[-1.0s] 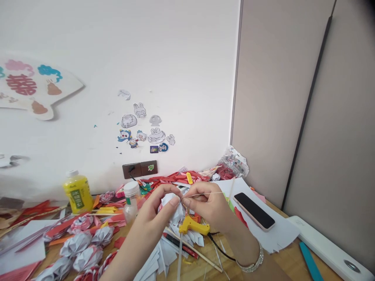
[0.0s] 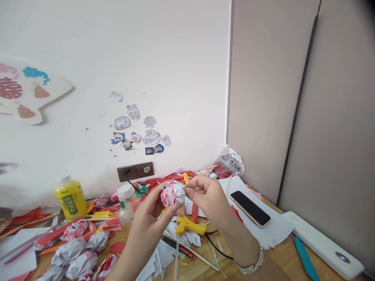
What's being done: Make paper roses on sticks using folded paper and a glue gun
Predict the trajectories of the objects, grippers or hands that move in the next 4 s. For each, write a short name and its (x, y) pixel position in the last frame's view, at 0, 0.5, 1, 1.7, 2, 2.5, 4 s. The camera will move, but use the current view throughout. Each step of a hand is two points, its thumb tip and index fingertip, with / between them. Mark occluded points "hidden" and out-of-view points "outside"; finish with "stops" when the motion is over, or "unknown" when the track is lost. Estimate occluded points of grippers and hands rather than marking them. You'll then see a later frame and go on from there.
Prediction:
white and pink paper rose: (172, 195) (164, 192) (172, 198) (171, 201) (172, 193) (172, 197) (169, 199)
thin pale wire: (186, 187) (178, 185) (184, 193) (181, 199) (181, 189) stops
left hand: (176, 199)/(172, 184) (166, 189)/(171, 185) (170, 189)/(181, 195) (172, 190)/(174, 202) (169, 191)/(171, 183) (175, 201)/(171, 184) (175, 197)/(173, 194)
right hand: (181, 188)/(183, 193) (189, 189)/(175, 190) (185, 195)/(181, 194) (182, 199)/(186, 209) (181, 193)/(190, 204) (182, 190)/(184, 200) (181, 194)/(182, 205)

